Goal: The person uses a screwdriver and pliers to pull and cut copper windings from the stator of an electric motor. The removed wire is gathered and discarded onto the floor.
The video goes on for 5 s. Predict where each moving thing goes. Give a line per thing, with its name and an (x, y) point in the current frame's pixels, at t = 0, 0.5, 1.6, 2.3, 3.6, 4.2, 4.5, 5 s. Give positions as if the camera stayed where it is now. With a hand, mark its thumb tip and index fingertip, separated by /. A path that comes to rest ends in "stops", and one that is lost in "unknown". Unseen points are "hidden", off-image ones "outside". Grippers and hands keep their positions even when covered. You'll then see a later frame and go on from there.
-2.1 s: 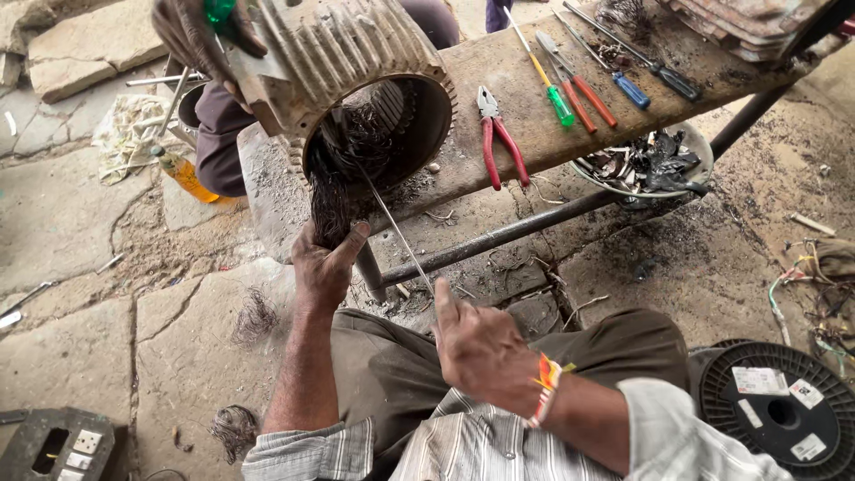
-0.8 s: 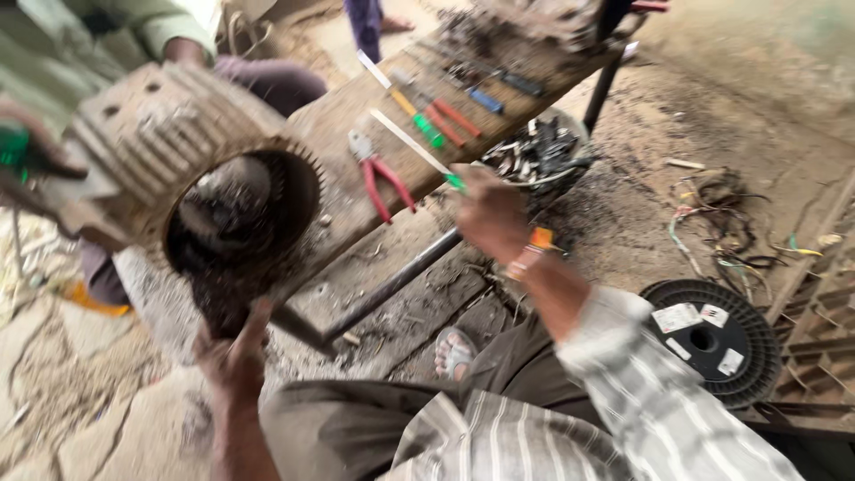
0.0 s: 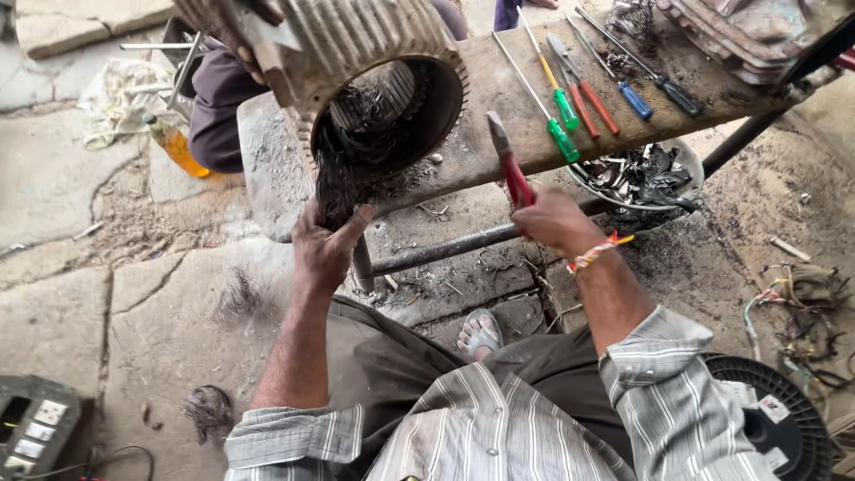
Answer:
red-handled combination pliers: (512, 167) (395, 193) (400, 174) (389, 167) (463, 209) (451, 190) (457, 185) (449, 167)
right hand: (516, 216)/(517, 215) (418, 258)/(418, 220) (415, 216)/(428, 217) (397, 213)/(400, 176) (488, 244)/(456, 228) (474, 226)/(446, 210) (477, 225)/(458, 219) (477, 194)/(448, 187)

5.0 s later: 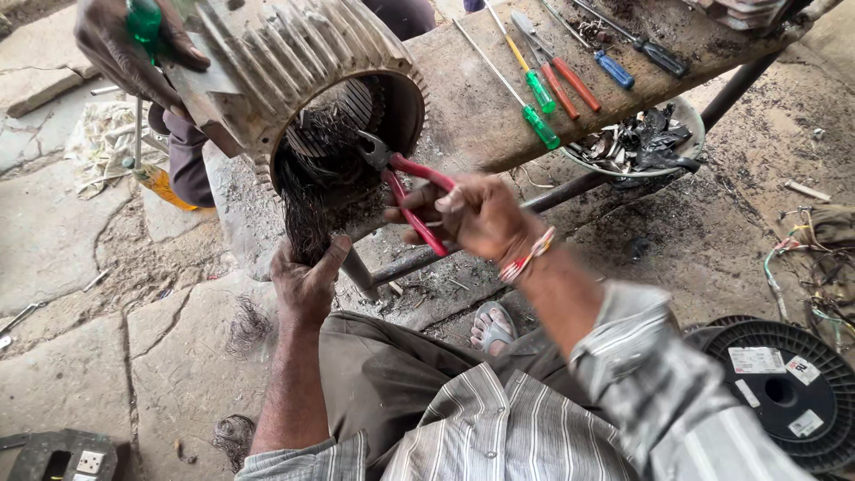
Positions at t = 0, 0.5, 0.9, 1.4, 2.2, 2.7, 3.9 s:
long green-handled screwdriver: (509, 87) (509, 87) (509, 87) (509, 87) (509, 87) (504, 105) (406, 221)
red-handled combination pliers: (407, 184) (380, 182) (389, 180) (370, 154) (479, 177) (463, 143) (463, 143)
bundle of dark copper windings: (306, 214) (308, 219) (310, 218) (313, 227) (303, 228) (294, 233) (286, 227)
left hand: (343, 241)/(332, 251) (343, 243)/(336, 245) (347, 245)/(339, 247) (349, 249)/(341, 247) (339, 250)/(323, 260) (333, 249)/(317, 252) (326, 248)/(314, 254)
right hand: (442, 209)/(410, 206) (387, 228)/(390, 219) (404, 210)/(396, 205) (385, 152)/(371, 171) (477, 216)/(490, 211) (533, 148)/(535, 134) (432, 280)/(443, 278)

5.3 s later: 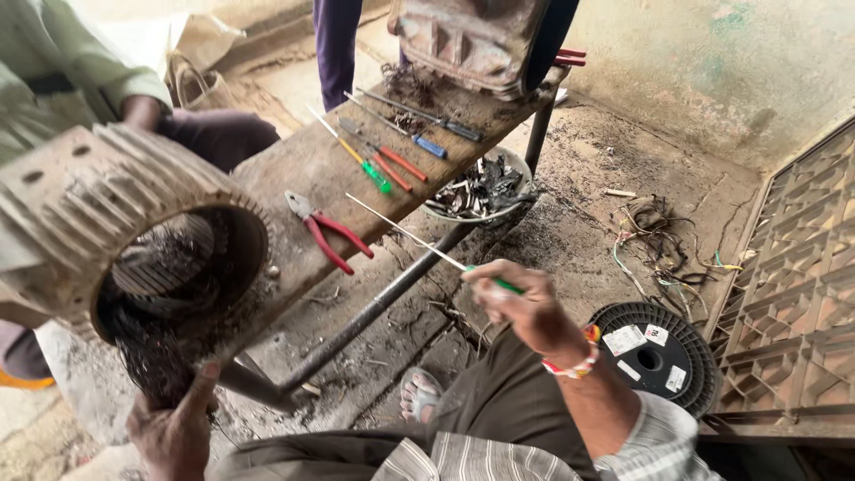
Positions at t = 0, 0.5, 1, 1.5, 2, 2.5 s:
long green-handled screwdriver: (438, 253) (358, 182) stops
red-handled combination pliers: (325, 230) (325, 230) (320, 231) (331, 282) (283, 322) (230, 317)
left hand: (215, 369)/(210, 372) (206, 363)/(201, 376) (210, 364)/(204, 376) (211, 364)/(199, 366) (219, 365)/(204, 366) (212, 367)/(198, 358)
right hand: (483, 284)/(467, 281) (390, 229)/(385, 206) (344, 264)/(346, 242) (368, 314)/(352, 312) (353, 349)/(302, 345) (293, 331)/(225, 307)

